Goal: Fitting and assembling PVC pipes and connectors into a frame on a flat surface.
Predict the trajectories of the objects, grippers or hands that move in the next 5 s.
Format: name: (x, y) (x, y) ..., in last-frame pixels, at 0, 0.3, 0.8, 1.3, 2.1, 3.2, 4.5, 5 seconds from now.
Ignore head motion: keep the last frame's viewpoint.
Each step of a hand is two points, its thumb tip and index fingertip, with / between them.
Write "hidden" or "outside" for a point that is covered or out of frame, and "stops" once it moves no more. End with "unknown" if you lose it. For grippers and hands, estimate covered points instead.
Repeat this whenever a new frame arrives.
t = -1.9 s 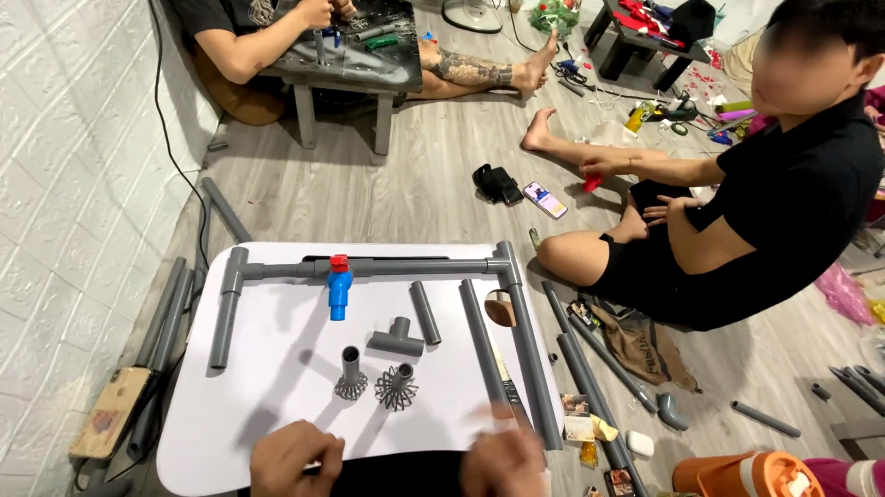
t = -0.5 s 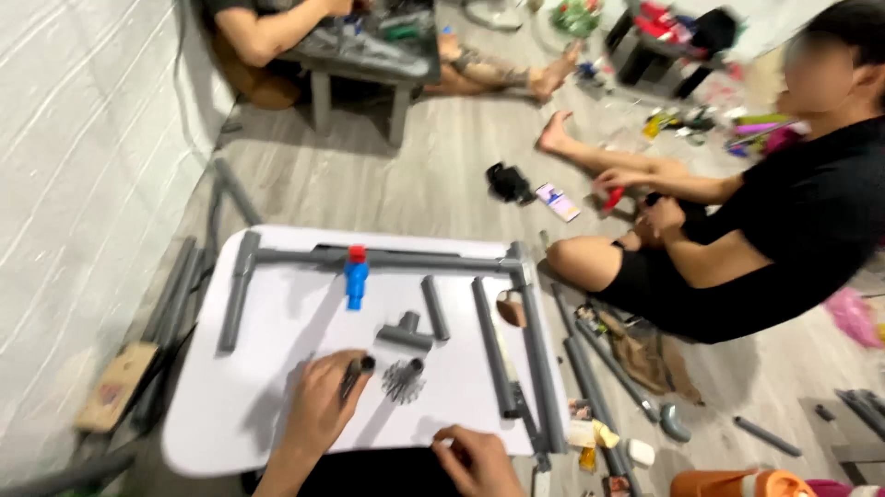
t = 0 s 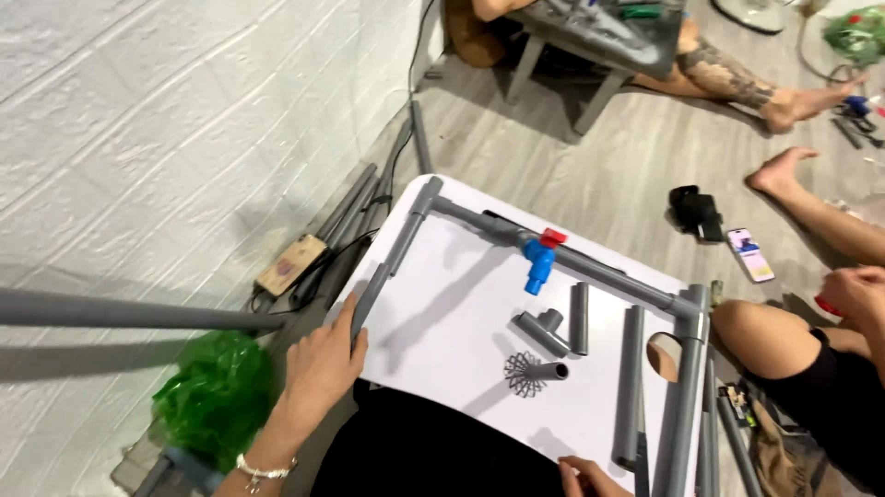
gray PVC pipe frame with blue and red valve: (564, 257) (564, 257) (564, 257) (564, 257) (542, 252) (579, 217) (566, 243) (586, 214)
short gray pipe with narrow splayed prongs: (364, 306) (364, 310) (369, 311) (384, 317) (403, 325) stops
left hand: (360, 335)/(348, 292) (361, 332)/(347, 299) (364, 334)/(348, 310) (391, 334)/(367, 302) (407, 290)/(390, 287) (411, 214)/(397, 202) (411, 221)/(405, 219) (412, 217)/(401, 191)
right hand: (567, 467)/(565, 468) (578, 471)/(579, 474) (566, 469)/(564, 467) (622, 476)/(633, 467) (644, 462)/(672, 465) (675, 429)/(702, 430) (658, 429)/(680, 429) (678, 421)/(704, 416)

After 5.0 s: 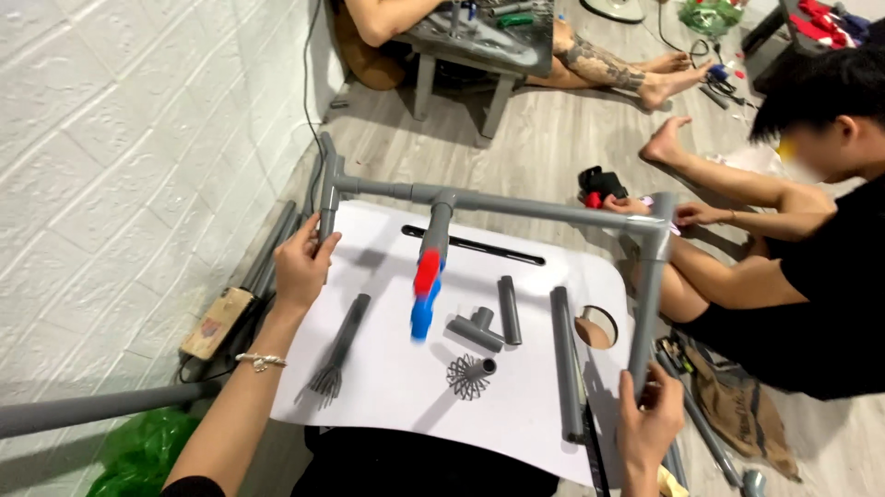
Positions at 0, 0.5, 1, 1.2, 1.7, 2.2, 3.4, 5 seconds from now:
gray PVC pipe frame with blue and red valve: (491, 203) (488, 205) (458, 267) (462, 253) (465, 249) (448, 242) (439, 257) (442, 237)
left hand: (336, 238)/(321, 216) (327, 230)/(305, 205) (322, 228)/(302, 206) (322, 231)/(316, 219) (341, 242)/(336, 240) (332, 239)/(328, 231) (338, 299)/(322, 253) (258, 203)/(303, 200)
right hand: (624, 376)/(645, 365) (647, 362)/(671, 355) (635, 350)/(655, 335) (632, 346)/(654, 324) (626, 350)/(637, 330) (611, 346)/(625, 325) (717, 369)/(727, 334) (821, 424)/(809, 403)

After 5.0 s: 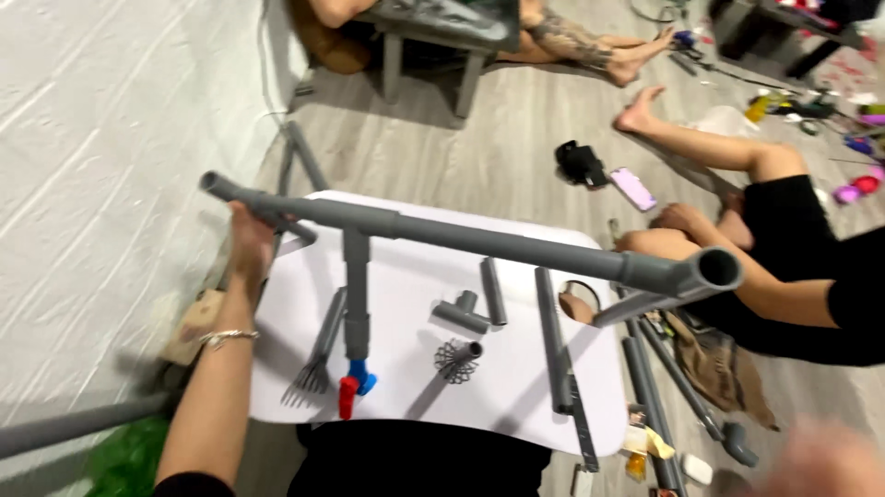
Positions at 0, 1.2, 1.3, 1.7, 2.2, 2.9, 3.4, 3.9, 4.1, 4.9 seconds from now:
gray PVC pipe frame with blue and red valve: (419, 231) (440, 184) (441, 183) (448, 190) (440, 196) (437, 199) (480, 159) (486, 160) (489, 160) (519, 222)
left hand: (225, 206)/(273, 201) (248, 198)/(296, 212) (249, 200)/(295, 216) (262, 207)/(299, 229) (247, 208)/(299, 237) (320, 218)/(316, 238) (306, 188)/(304, 220) (291, 193)/(288, 229) (296, 196)/(292, 229) (278, 177)/(305, 180)
right hand: (793, 389)/(782, 369) (618, 232)/(614, 244) (625, 234)/(623, 246) (619, 246)/(620, 251) (599, 274)/(602, 276) (593, 288)/(588, 306) (599, 288)/(592, 309) (597, 295)/(589, 317) (598, 296)/(590, 316) (832, 253)/(786, 252)

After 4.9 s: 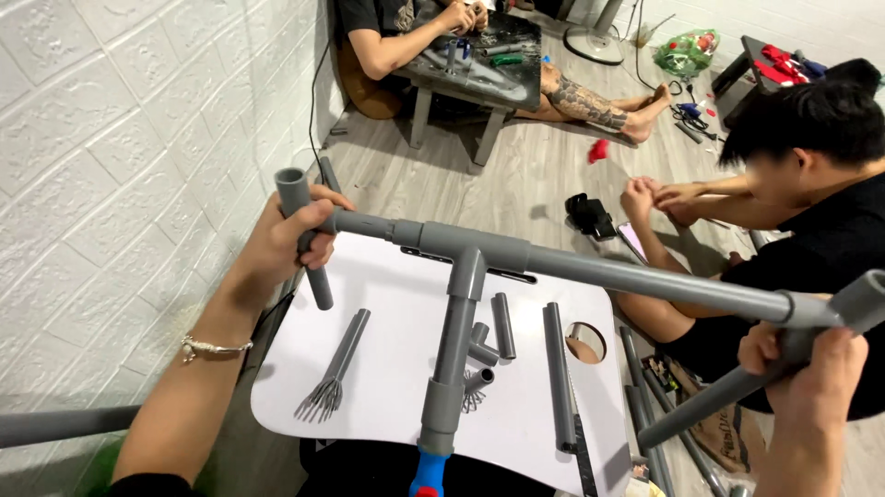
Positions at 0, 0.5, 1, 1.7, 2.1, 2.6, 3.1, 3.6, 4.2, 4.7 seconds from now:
gray PVC pipe frame with blue and red valve: (542, 261) (525, 247) (487, 248) (473, 268) stops
left hand: (328, 204)/(349, 208) (351, 200)/(350, 209) (371, 205)/(355, 212) (348, 222)/(341, 224) (351, 222)/(345, 215) (350, 226)/(348, 218) (356, 224)/(357, 211) (352, 224)/(353, 212) (361, 234)/(360, 214) (363, 234)/(359, 216)
right hand: (830, 311)/(788, 307) (740, 294)/(717, 311) (604, 278)/(616, 281) (595, 301)/(611, 294) (596, 307)/(614, 291) (587, 313)/(609, 279) stops

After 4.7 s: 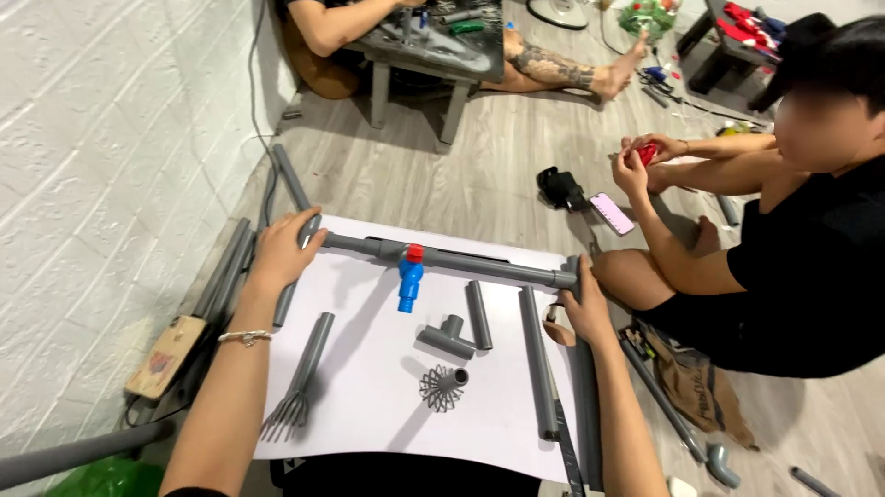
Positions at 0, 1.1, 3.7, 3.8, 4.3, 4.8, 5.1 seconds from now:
left hand: (323, 231)/(318, 211) (329, 237)/(339, 236) (313, 229)/(309, 213) stops
right hand: (564, 291)/(583, 253) (565, 292)/(577, 249) (590, 433)/(602, 387) (583, 422)/(603, 379) (588, 423)/(615, 410) (567, 406)/(584, 379) (444, 392)/(470, 347)

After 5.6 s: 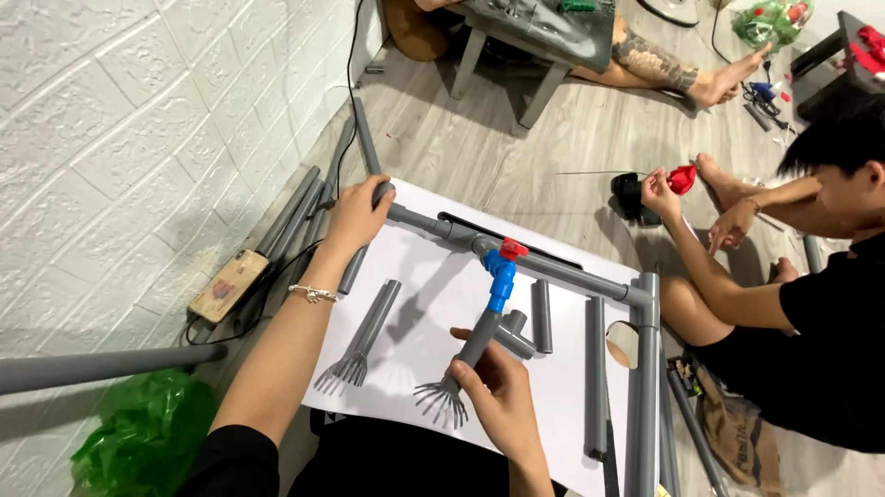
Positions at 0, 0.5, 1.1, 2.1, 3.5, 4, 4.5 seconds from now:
short gray pipe with wide flared prongs: (463, 364) (468, 373) (479, 383) (441, 351) (456, 353) (460, 358) (444, 443)
right hand: (450, 363)/(451, 338) (462, 370)/(448, 334) (498, 355)/(464, 316) (425, 372)/(445, 327) (431, 362)/(460, 340) (458, 390)/(477, 340) (516, 440)/(486, 456)

